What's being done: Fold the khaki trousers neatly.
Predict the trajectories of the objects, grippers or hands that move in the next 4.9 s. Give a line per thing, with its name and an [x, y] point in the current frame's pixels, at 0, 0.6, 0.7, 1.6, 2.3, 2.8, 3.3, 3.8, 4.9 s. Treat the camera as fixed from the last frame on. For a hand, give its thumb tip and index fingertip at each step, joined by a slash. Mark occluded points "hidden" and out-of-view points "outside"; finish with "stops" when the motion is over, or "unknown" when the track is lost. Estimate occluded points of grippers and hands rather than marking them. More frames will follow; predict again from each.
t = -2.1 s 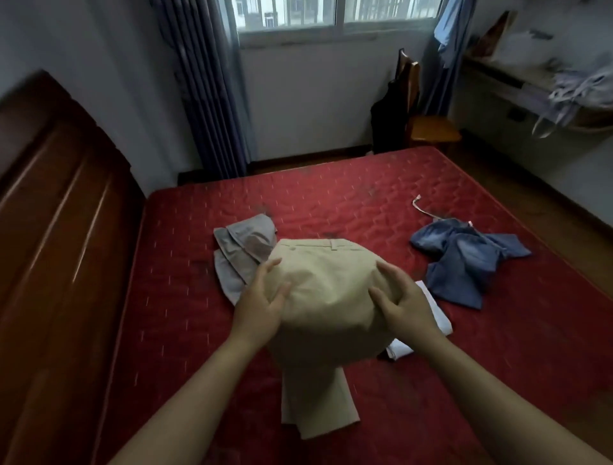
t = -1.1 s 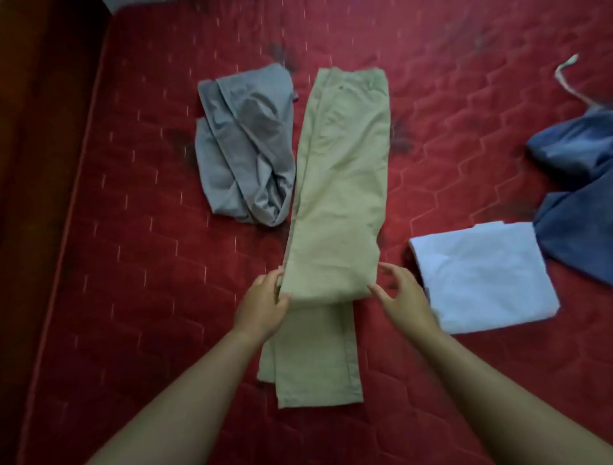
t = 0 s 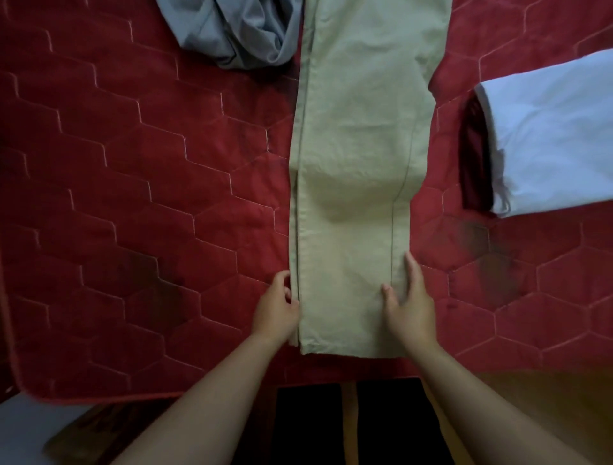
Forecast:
khaki trousers: [364, 125] [366, 117] [363, 116] [378, 127] [375, 130] [382, 119] [379, 137] [385, 141] [394, 52]
left hand: [294, 298]/[293, 273] [306, 198]/[290, 180] [304, 200]/[294, 189] [319, 193]/[315, 184] [326, 113]/[312, 78] [320, 123]/[332, 98] [352, 158]/[356, 125] [334, 231]/[309, 203] [358, 81]/[323, 43]
right hand: [385, 282]/[406, 250] [393, 180]/[417, 165] [398, 184]/[417, 171] [412, 190]/[442, 168] [403, 130]/[419, 95] [434, 137]/[449, 93] [394, 155]/[403, 119] [409, 244]/[436, 212] [427, 80]/[465, 41]

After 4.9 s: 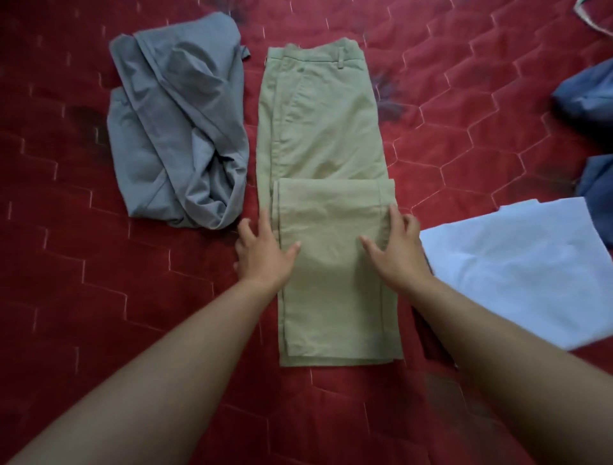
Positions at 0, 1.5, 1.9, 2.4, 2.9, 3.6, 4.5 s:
khaki trousers: [330, 211] [336, 279] [333, 269] [336, 246] [332, 245] [328, 252] [329, 253]
left hand: [298, 240]/[263, 209] [276, 236]/[268, 237] [294, 274]/[273, 236] [296, 164]/[261, 130] [279, 221]/[264, 199] [316, 256]/[308, 224] [300, 367]/[301, 332]
right hand: [362, 237]/[391, 202] [390, 232]/[419, 204] [380, 274]/[400, 239] [377, 153]/[399, 125] [363, 222]/[370, 220] [335, 251]/[337, 220] [357, 368]/[354, 331]

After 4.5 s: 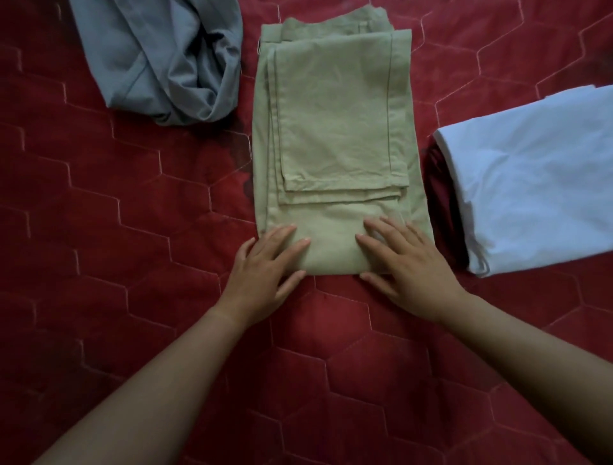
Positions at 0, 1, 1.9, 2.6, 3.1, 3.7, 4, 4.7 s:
khaki trousers: [337, 149] [335, 248] [328, 243] [330, 238] [402, 204] outside outside outside
left hand: [302, 270]/[305, 238] [250, 291]/[258, 288] [308, 202]/[303, 166] [294, 200]/[250, 165] [398, 148]/[331, 75] outside outside outside
right hand: [363, 271]/[362, 235] [416, 304]/[417, 286] [348, 193]/[349, 167] [369, 226]/[402, 168] [533, 188]/[612, 101] outside outside outside

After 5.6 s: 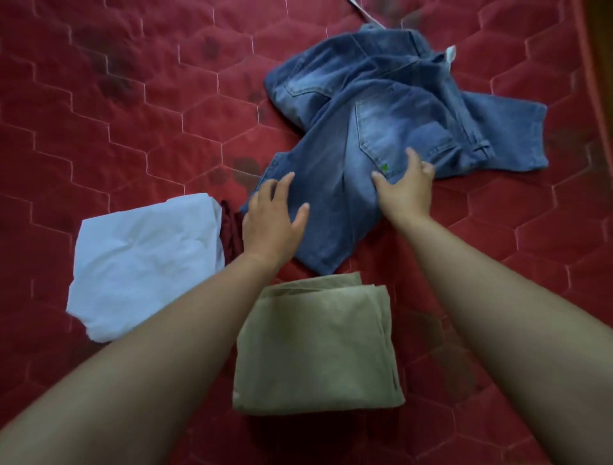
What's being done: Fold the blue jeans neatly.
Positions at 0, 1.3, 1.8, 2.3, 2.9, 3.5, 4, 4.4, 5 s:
blue jeans: [383, 134] [367, 175] [359, 193] [360, 195] hidden hidden hidden hidden hidden
left hand: [305, 203]/[289, 170] [374, 103]/[360, 88] [349, 118]/[335, 113] [316, 94]/[292, 85] unknown
right hand: [374, 171]/[408, 147] [445, 162]/[472, 156] [434, 159]/[458, 145] [470, 170]/[495, 162] unknown

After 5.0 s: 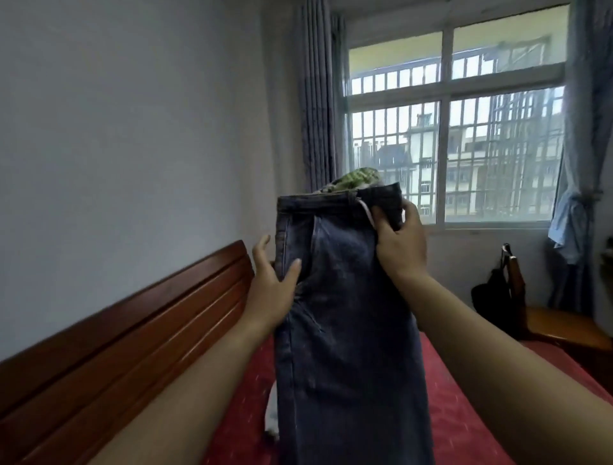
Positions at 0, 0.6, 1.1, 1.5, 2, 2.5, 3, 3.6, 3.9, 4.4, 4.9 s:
blue jeans: [350, 345] outside [313, 437] outside outside outside outside outside outside outside outside
left hand: [296, 253]/[273, 233] [301, 432]/[309, 415] [297, 367]/[300, 354] [302, 443]/[302, 424] outside outside outside outside outside outside outside
right hand: [375, 207]/[387, 199] [388, 400]/[398, 382] [351, 354]/[371, 345] [347, 433]/[362, 426] outside outside outside outside outside outside outside

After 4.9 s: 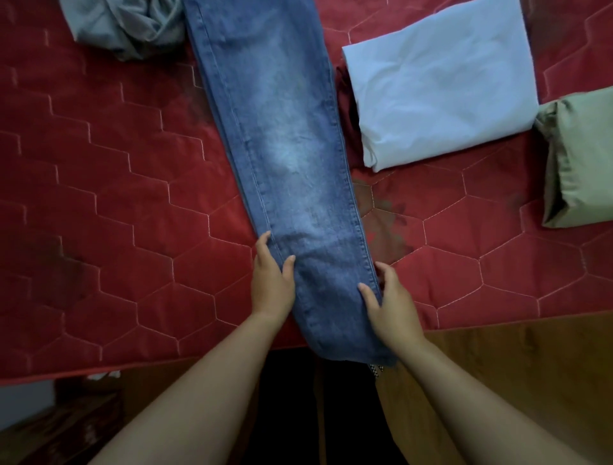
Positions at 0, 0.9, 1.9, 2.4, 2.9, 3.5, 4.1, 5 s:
blue jeans: [285, 149] [228, 58] [256, 67] [270, 139] [247, 96] [249, 56] [246, 60] [253, 66]
left hand: [291, 254]/[268, 230] [200, 111]/[190, 91] [242, 117]/[212, 98] [240, 175]/[229, 182] [205, 111]/[207, 123] [223, 72]/[206, 70] [227, 115]/[214, 103] [247, 165]/[247, 132]
right hand: [361, 283]/[372, 262] [306, 100]/[307, 73] [294, 109]/[317, 76] [310, 178]/[328, 169] [300, 91]/[304, 91] [278, 53]/[300, 40] [284, 84]/[304, 48] [281, 155]/[277, 126]

